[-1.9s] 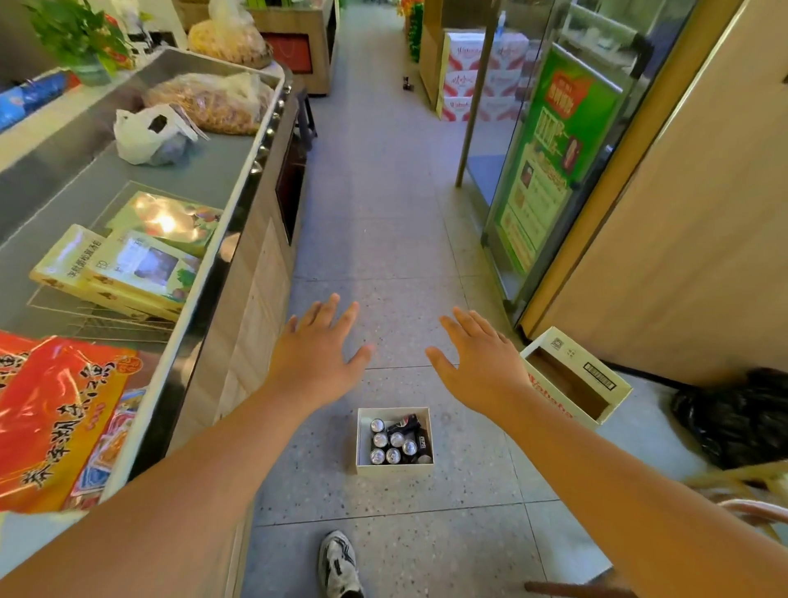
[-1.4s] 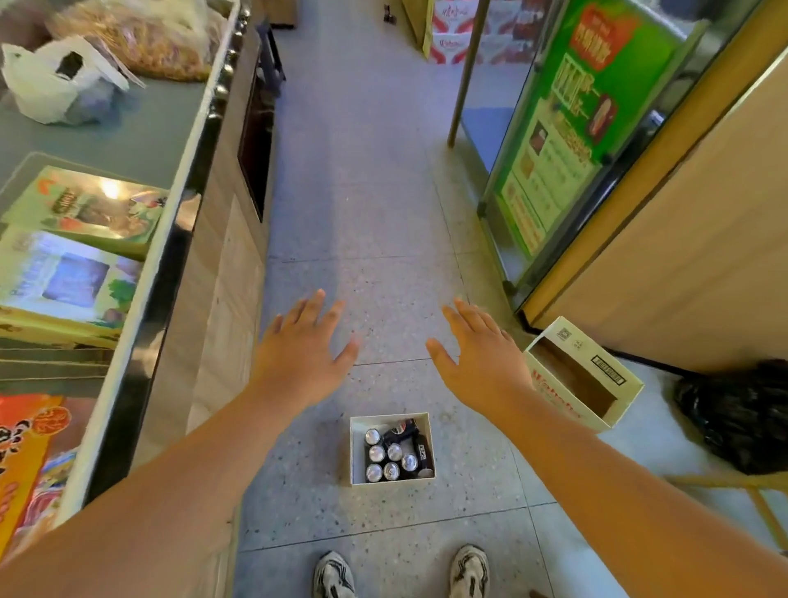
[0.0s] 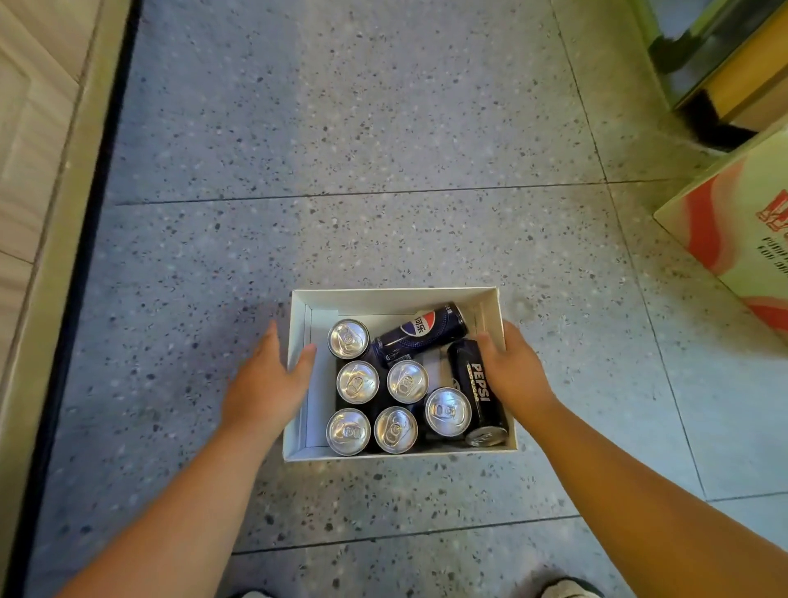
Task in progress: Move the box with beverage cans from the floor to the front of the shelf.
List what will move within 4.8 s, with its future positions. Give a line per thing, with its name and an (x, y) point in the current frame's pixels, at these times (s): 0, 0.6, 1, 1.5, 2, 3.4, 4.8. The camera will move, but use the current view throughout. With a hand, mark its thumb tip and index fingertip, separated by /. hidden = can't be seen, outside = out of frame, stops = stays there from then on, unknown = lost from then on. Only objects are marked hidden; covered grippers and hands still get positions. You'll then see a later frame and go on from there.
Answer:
white cardboard box: (399, 374) (399, 375) (399, 374) (404, 363) (474, 97) hidden hidden
black Pepsi can: (420, 334) (419, 333) (419, 334) (426, 322) outside hidden hidden
left hand: (313, 343)/(272, 321) (308, 354)/(299, 374) (304, 354)/(300, 377) (305, 342)/(303, 363) outside/(20, 138) unknown
right hand: (484, 333)/(482, 330) (489, 348)/(477, 355) (491, 355)/(476, 368) (498, 344)/(486, 348) outside unknown

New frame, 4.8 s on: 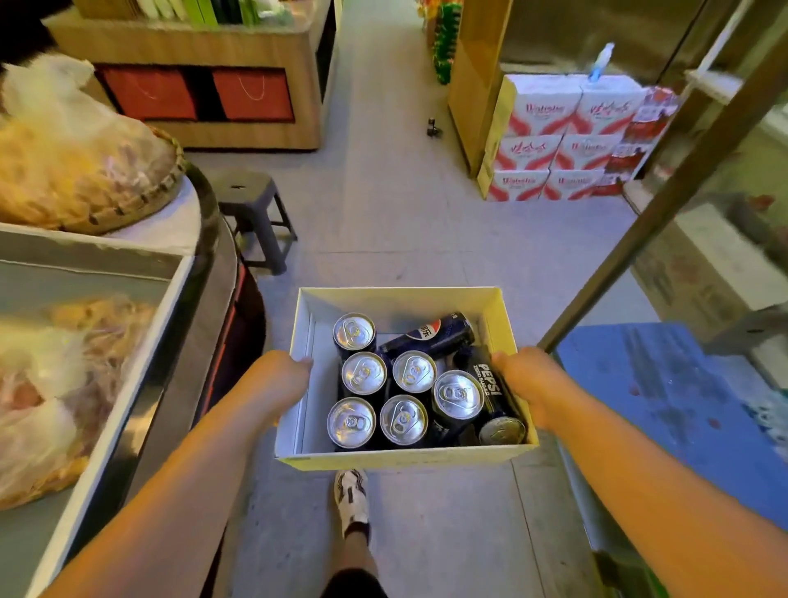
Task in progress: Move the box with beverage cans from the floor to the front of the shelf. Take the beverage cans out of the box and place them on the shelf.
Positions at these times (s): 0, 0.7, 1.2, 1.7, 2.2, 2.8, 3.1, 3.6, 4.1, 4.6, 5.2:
white cardboard box: (404, 376) (377, 132) (375, 61) (369, 22) outside outside outside outside outside (433, 17) (428, 87)
black Pepsi can: (355, 338) (353, 129) (356, 65) (356, 29) (369, 4) outside outside outside outside (436, 24) (431, 91)
black Pepsi can: (456, 399) (407, 161) (398, 86) (387, 46) (395, 18) (398, 3) outside outside outside (428, 30) (423, 99)
black Pepsi can: (426, 339) (388, 100) (382, 35) (375, 0) outside outside outside outside outside (443, 10) (436, 82)
black Pepsi can: (490, 395) (414, 115) (401, 42) (388, 5) outside outside outside outside outside (436, 14) (429, 86)
black Pepsi can: (364, 376) (357, 149) (360, 80) (357, 39) (371, 12) outside outside outside outside (430, 24) (426, 91)
black Pepsi can: (414, 374) (381, 121) (377, 51) (371, 13) outside outside outside outside outside (434, 13) (429, 84)
left hand: (310, 355)/(302, 379) (325, 134)/(319, 151) (336, 71)/(332, 84) (339, 33)/(336, 42) (357, 6)/(354, 16) outside outside outside outside (429, 23)/(426, 20) (427, 89)/(423, 91)
right hand: (497, 353)/(494, 367) (430, 140)/(430, 152) (415, 69)/(416, 79) (403, 34)/(404, 40) (410, 9)/(410, 15) outside/(411, 6) outside/(424, 4) outside/(438, 3) outside/(439, 2) (440, 36)/(439, 37) (432, 101)/(432, 102)

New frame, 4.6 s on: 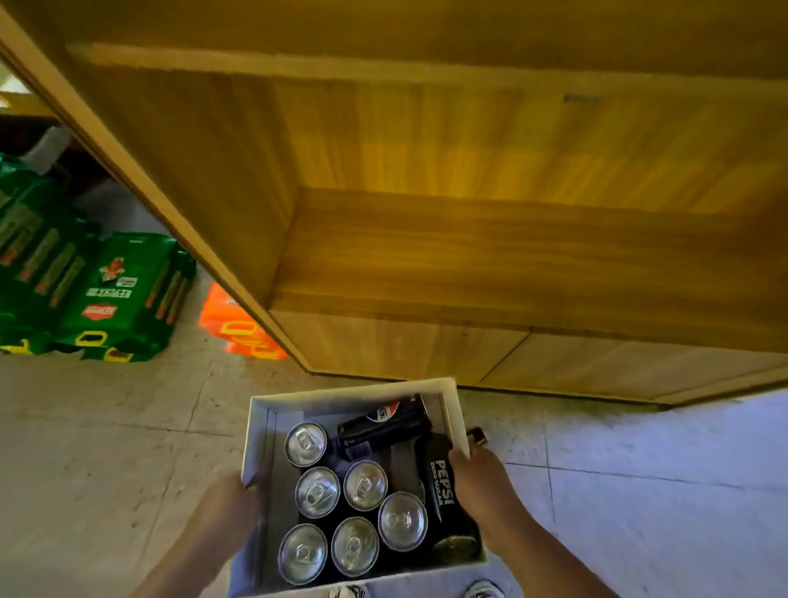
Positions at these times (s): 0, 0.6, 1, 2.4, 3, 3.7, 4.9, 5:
white cardboard box: (357, 490) (378, 466) (387, 448) stops
black Pepsi can: (308, 445) (352, 441) (366, 426) (366, 424) (365, 415) (395, 396) outside outside
black Pepsi can: (403, 520) (398, 485) (403, 467) (404, 465) (410, 456) (500, 417) hidden outside
black Pepsi can: (384, 425) (396, 440) (402, 429) (399, 435) stops
black Pepsi can: (446, 497) (423, 476) (423, 461) (423, 454) stops
black Pepsi can: (318, 492) (361, 466) (372, 449) stops
black Pepsi can: (366, 486) (385, 465) (392, 450) stops
left hand: (261, 478)/(262, 509) (329, 453)/(324, 468) (348, 434)/(345, 445) (380, 431)/(363, 420) (378, 423)/(368, 410) (427, 433)/(403, 371) unknown
right hand: (456, 453)/(446, 456) (430, 457)/(425, 456) (430, 446)/(427, 445) (392, 481)/(406, 445) (398, 468)/(407, 442) (476, 461)/(506, 377) unknown

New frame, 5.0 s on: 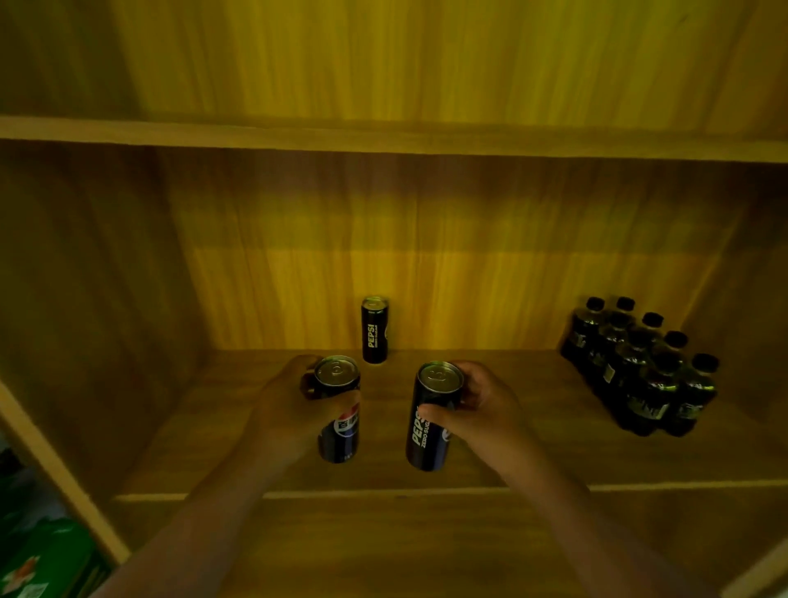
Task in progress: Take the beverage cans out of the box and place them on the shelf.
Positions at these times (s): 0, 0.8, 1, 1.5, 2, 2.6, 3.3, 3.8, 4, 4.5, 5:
black Pepsi can: (337, 408) (348, 340) (347, 339) (346, 330) (348, 329) (349, 328) (349, 328) (349, 328) (349, 328) hidden hidden
black Pepsi can: (433, 415) (408, 345) (408, 340) (403, 330) (402, 329) (402, 328) (402, 328) (402, 328) (402, 328) hidden hidden
left hand: (366, 398)/(342, 364) (362, 324)/(345, 311) (361, 323)/(343, 311) (359, 316)/(342, 301) (360, 315)/(337, 306) (336, 356)/(319, 326) (322, 491)/(306, 424) outside/(292, 595) outside outside outside
right hand: (417, 417)/(436, 374) (395, 336)/(410, 317) (396, 332)/(411, 315) (390, 323)/(402, 305) (387, 322)/(403, 307) (384, 357)/(400, 336) (370, 491)/(381, 426) outside outside outside outside

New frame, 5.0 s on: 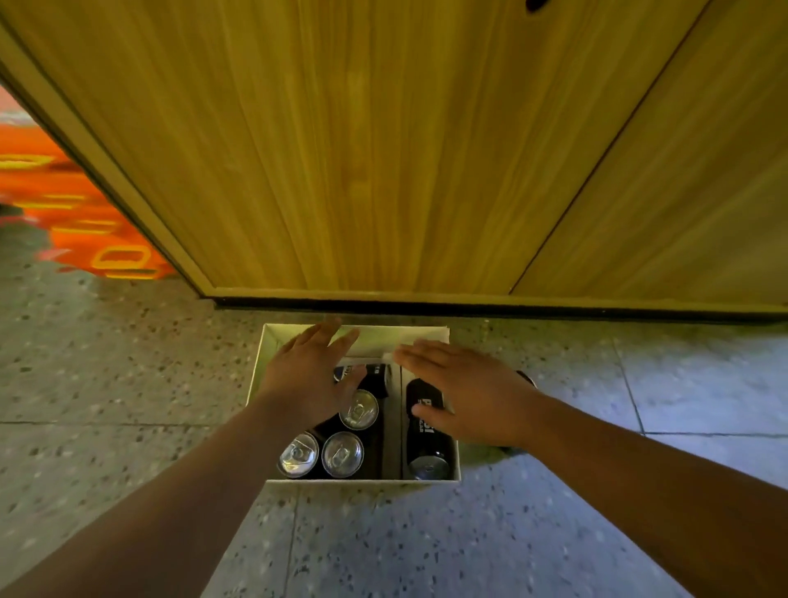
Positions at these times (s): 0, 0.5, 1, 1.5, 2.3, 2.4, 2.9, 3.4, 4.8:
black Pepsi can: (363, 377) (363, 377) (365, 379) (362, 378) (367, 365) (366, 365) (355, 342) (295, 201) hidden
black Pepsi can: (427, 429) (427, 429) (431, 431) (425, 434) (405, 438) (405, 437) (408, 410) (477, 185) hidden
left hand: (365, 367)/(357, 323) (394, 372)/(385, 334) (391, 392)/(385, 352) (380, 405)/(395, 369) (378, 395)/(391, 356) (377, 396)/(391, 354) (374, 376)/(369, 329) (323, 174)/(287, 48) unknown
right hand: (411, 401)/(396, 340) (433, 433)/(402, 379) (438, 444)/(402, 398) (430, 439)/(388, 432) (424, 460)/(384, 417) (424, 460)/(384, 416) (415, 450)/(393, 393) (487, 133)/(480, 45) unknown

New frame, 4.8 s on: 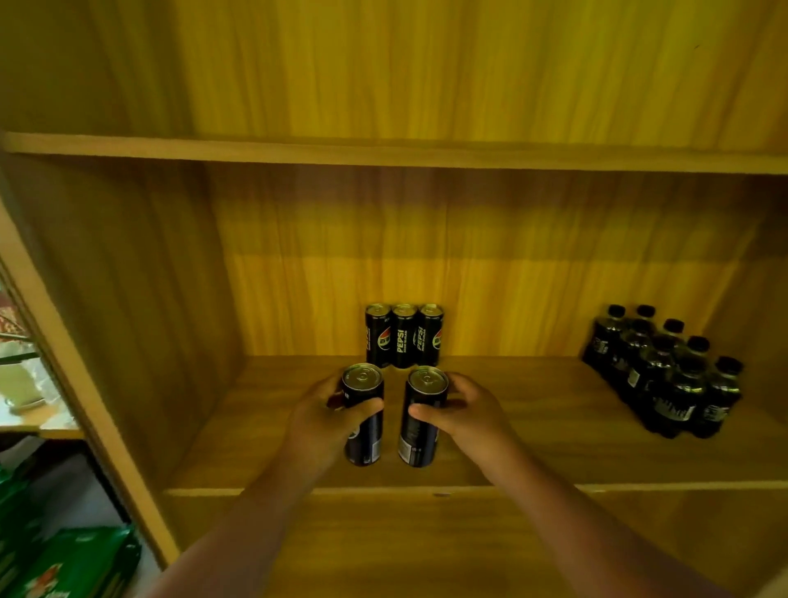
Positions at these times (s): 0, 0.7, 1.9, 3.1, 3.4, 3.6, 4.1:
black Pepsi can: (362, 414) (370, 375) (378, 358) (371, 340) (371, 340) (371, 340) hidden
black Pepsi can: (422, 415) (404, 373) (410, 358) (402, 341) (402, 341) (402, 341) hidden
left hand: (382, 403)/(369, 373) (383, 354)/(373, 333) (383, 347)/(364, 333) (409, 574)/(370, 498) outside/(352, 578) outside outside
right hand: (408, 411)/(424, 378) (390, 357)/(405, 336) (402, 347)/(422, 340) (451, 551)/(448, 487) outside/(415, 587) outside outside

